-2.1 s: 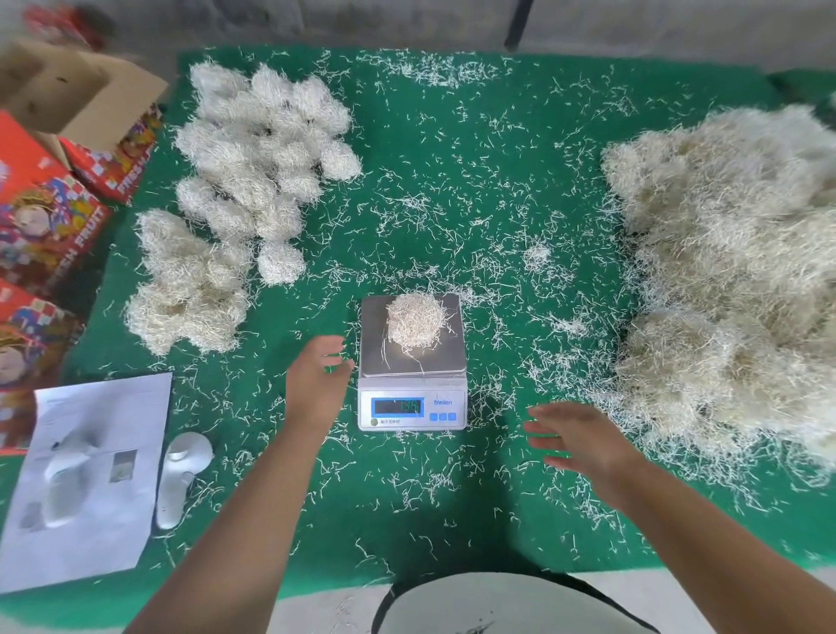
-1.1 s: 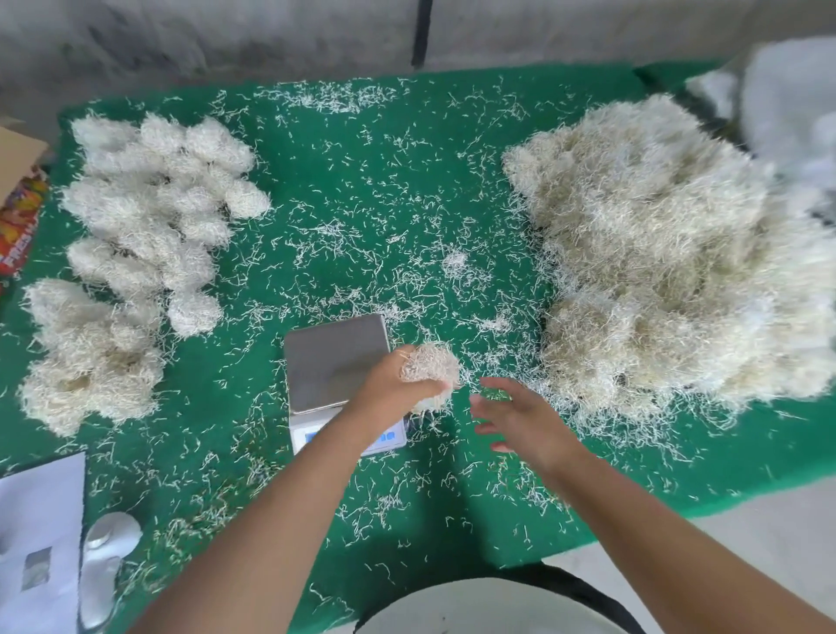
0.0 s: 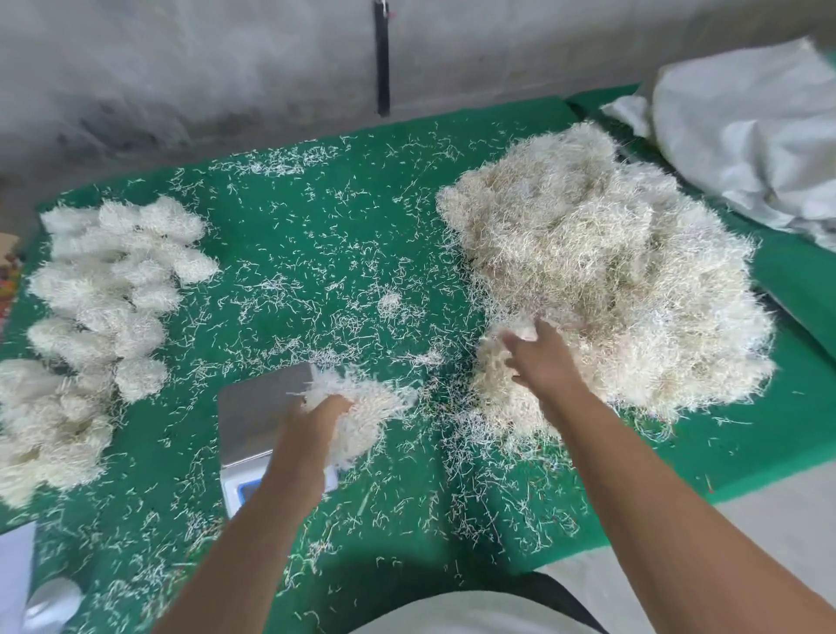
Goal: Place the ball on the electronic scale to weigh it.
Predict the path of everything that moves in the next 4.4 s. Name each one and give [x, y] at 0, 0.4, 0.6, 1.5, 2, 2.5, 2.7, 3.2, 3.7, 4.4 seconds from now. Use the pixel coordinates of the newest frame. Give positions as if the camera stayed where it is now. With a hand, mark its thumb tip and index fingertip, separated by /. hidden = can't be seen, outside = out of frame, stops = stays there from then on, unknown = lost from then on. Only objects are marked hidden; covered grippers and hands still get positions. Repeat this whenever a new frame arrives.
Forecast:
ball of white shredded fibers: [353, 414] [379, 413] [388, 408] [379, 418] [311, 401] [376, 386] [373, 385] [367, 374] [353, 356] [309, 373]
left hand: [350, 405]/[337, 394] [363, 391]/[360, 386] [376, 387]/[340, 386] [361, 398]/[344, 390] [289, 400]/[297, 373] [367, 366]/[396, 387] [376, 365]/[398, 376] [359, 368]/[366, 356] [323, 329]/[331, 297] [303, 387]/[293, 346]
right hand: [504, 331]/[531, 317] [410, 398]/[436, 426] [417, 378]/[434, 413] [411, 441]/[400, 386] [483, 432]/[476, 397] [362, 361]/[345, 377] [389, 340]/[384, 391] [374, 341]/[328, 372] [381, 329]/[365, 351] [324, 344]/[318, 368]

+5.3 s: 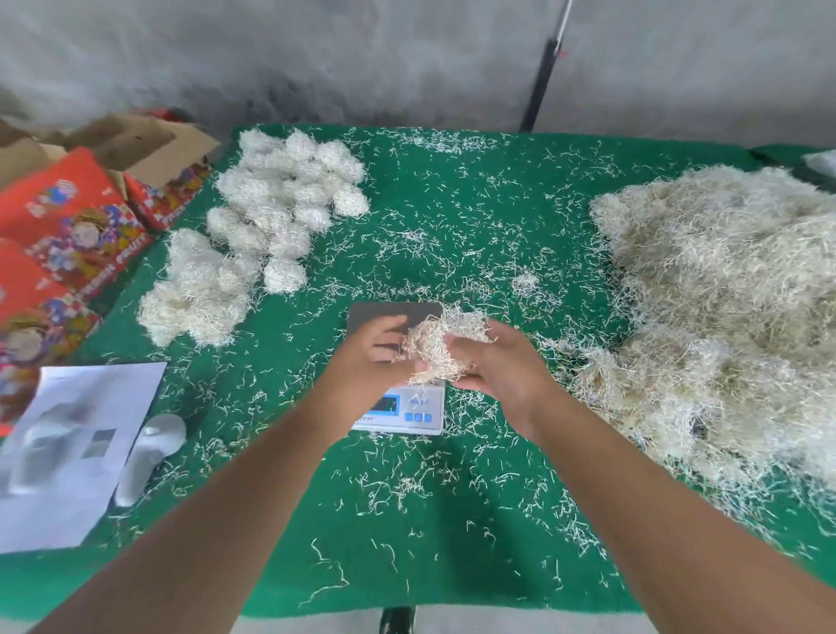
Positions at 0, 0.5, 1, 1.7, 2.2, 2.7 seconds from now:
ball of white shredded fibers: [443, 345] [395, 327] [395, 327] [395, 327] [395, 327] hidden
left hand: [421, 366]/[409, 320] [323, 496]/[304, 467] [323, 490]/[301, 471] stops
right hand: [438, 335]/[472, 312] [407, 320]/[411, 304] [464, 346]/[461, 331] [463, 343]/[460, 335] [423, 329]/[433, 309] unknown

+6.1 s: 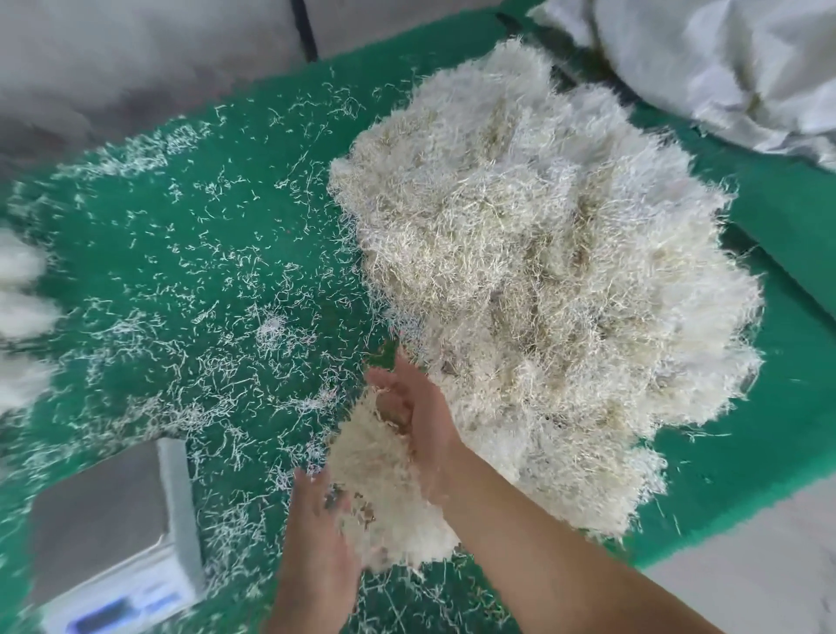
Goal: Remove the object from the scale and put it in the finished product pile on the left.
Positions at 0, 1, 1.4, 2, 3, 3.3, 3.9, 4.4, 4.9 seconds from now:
ball of white shredded fibers: hidden [261, 502] outside outside hidden hidden hidden hidden hidden

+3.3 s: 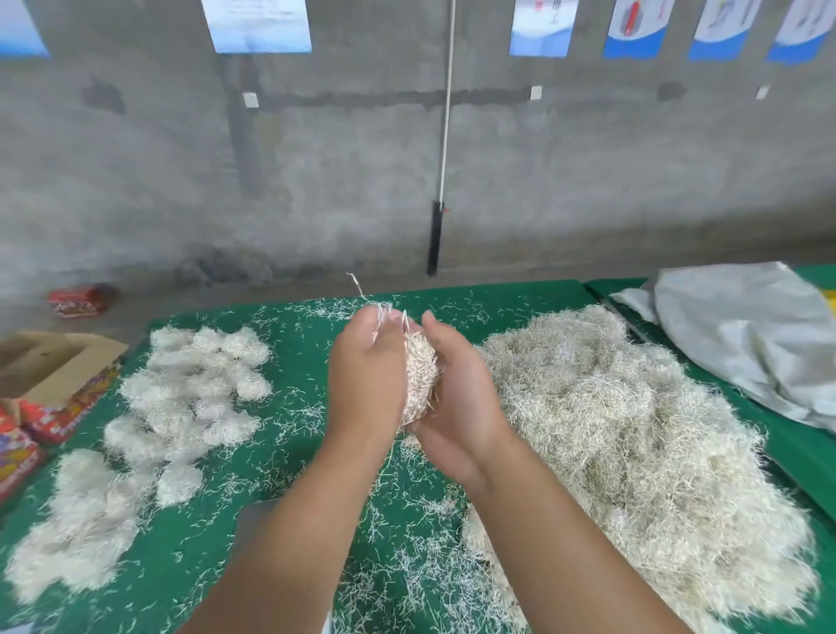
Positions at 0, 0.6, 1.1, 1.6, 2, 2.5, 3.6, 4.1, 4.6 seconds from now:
ball of white shredded fibers: [413, 371] [458, 326] [454, 324] [437, 340] [464, 353] [394, 420] [272, 536] [266, 539] [266, 539]
left hand: [393, 319]/[405, 322] [472, 310]/[471, 284] [468, 309]/[459, 322] [407, 302]/[435, 292] [452, 307]/[467, 301] [372, 369]/[386, 376] [267, 537]/[248, 543] [158, 618]/[154, 619] outside
right hand: [423, 319]/[385, 325] [446, 302]/[422, 315] [464, 296]/[411, 307] [460, 301]/[431, 300] [450, 341]/[446, 336] [395, 401]/[376, 409] outside outside outside

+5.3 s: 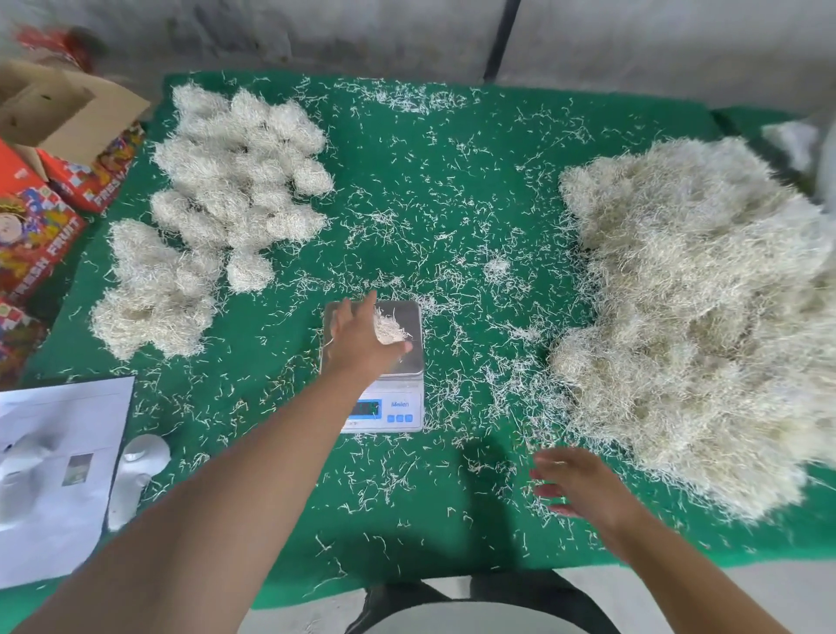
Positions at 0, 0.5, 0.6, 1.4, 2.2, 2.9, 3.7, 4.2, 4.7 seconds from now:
ball of white shredded fibers: [384, 332] [494, 380] [528, 388] [431, 403] [567, 366] [462, 440] [370, 336] stops
left hand: [410, 342]/[372, 291] [527, 364]/[479, 332] [567, 362]/[502, 330] [449, 395]/[449, 372] [581, 370]/[606, 372] [486, 401]/[501, 403] [371, 343]/[348, 292] [252, 394]/[251, 382] [272, 388]/[263, 372]
right hand: [538, 466]/[533, 459] [583, 413]/[576, 398] [579, 398]/[569, 376] [704, 342]/[721, 335] [579, 348]/[555, 346] [469, 382]/[452, 412] [514, 449]/[503, 454] [476, 406]/[470, 414] [477, 416]/[471, 422]

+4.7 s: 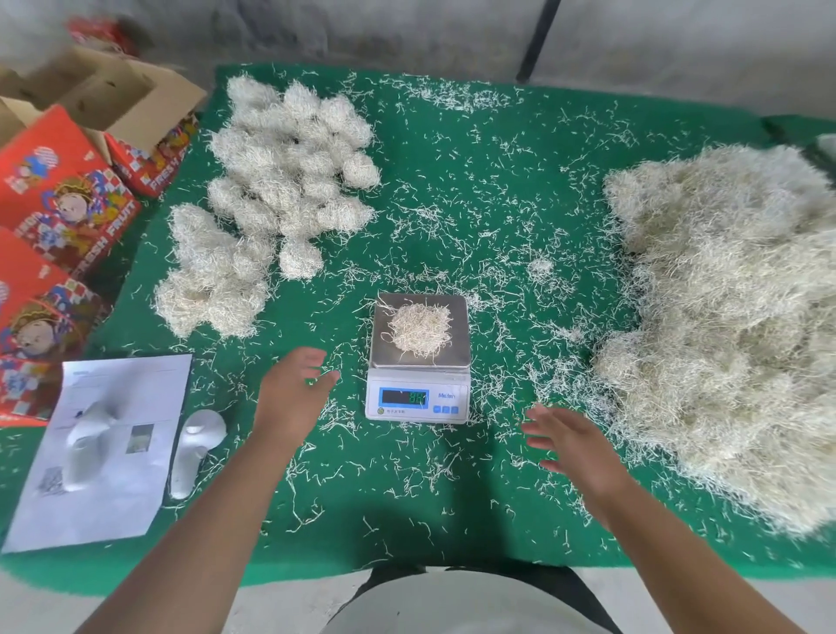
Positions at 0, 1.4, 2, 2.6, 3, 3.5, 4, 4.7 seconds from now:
small tuft of white shredded fibers: hidden hidden hidden [660, 433] [613, 413] [595, 429] [566, 401] [635, 368]
left hand: [335, 371]/[326, 355] [442, 485]/[446, 469] [634, 427]/[618, 433] [527, 443]/[535, 437] [545, 431]/[552, 427] [583, 420]/[575, 430] [543, 392]/[538, 404] [612, 340]/[609, 356]
right hand: [537, 409]/[527, 415] [616, 426]/[618, 413] [622, 456]/[602, 455] [630, 450]/[643, 435] [607, 442]/[597, 421] [615, 433]/[623, 433] [696, 410]/[688, 412] [656, 370]/[671, 393]

